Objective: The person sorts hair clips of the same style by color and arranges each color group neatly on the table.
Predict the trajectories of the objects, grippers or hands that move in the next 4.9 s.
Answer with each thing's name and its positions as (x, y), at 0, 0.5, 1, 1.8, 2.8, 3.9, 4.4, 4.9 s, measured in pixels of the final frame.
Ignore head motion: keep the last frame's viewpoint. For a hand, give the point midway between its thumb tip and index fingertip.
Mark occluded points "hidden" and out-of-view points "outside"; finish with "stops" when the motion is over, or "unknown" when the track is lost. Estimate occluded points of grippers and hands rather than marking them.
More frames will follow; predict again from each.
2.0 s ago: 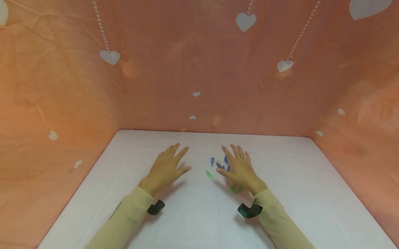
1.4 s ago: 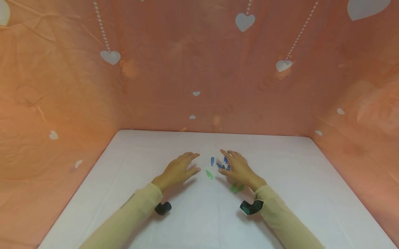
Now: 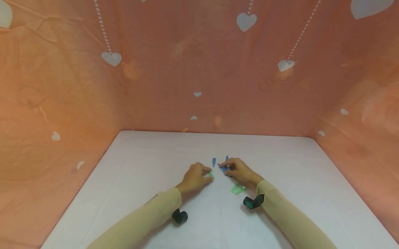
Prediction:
green snap hair clip: (211, 175) (209, 174) (210, 174) (208, 168) (194, 159) (178, 156) stops
left hand: (210, 175) (211, 175) (209, 175) (208, 169) (193, 160) (178, 158) (174, 159) (172, 158)

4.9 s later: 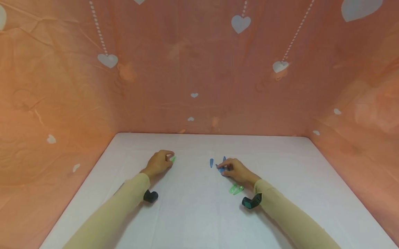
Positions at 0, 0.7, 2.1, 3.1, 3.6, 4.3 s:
green snap hair clip: hidden hidden (241, 174) (242, 174) (242, 172) (247, 168)
right hand: (217, 171) (218, 171) (234, 165) (237, 175) (240, 172) (245, 165)

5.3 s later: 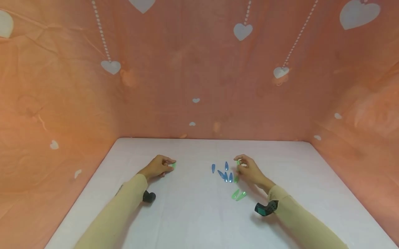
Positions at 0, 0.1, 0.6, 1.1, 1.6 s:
green snap hair clip: (239, 163) (238, 163) (225, 165) (206, 169) (189, 173)
right hand: (234, 164) (232, 163) (221, 163) (203, 167) (187, 170)

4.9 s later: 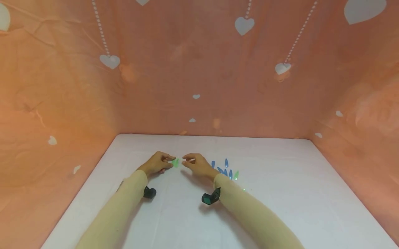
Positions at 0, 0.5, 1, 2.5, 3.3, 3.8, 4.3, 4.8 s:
green snap hair clip: (237, 175) (237, 175) hidden (236, 175) (236, 174) (237, 171) (229, 163) (216, 162)
right hand: (180, 161) (190, 161) (203, 162) (233, 173) (233, 176) (233, 170) (224, 163) (211, 162)

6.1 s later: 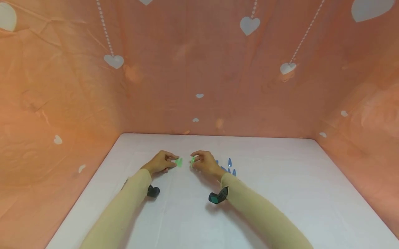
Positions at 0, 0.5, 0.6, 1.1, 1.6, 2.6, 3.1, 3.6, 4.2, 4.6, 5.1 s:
green snap hair clip: (193, 161) (186, 162) stops
right hand: (189, 161) (183, 162) (182, 162) (181, 162) (181, 163) (182, 161) (182, 161) (194, 163) (220, 166) (234, 177) (239, 194)

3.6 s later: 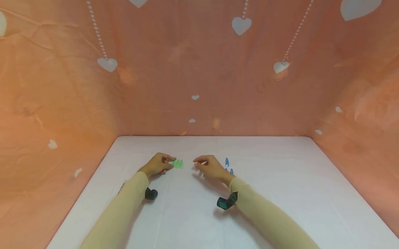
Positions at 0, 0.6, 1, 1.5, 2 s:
right hand: (192, 164) (218, 166) (232, 176) (237, 193) (239, 192)

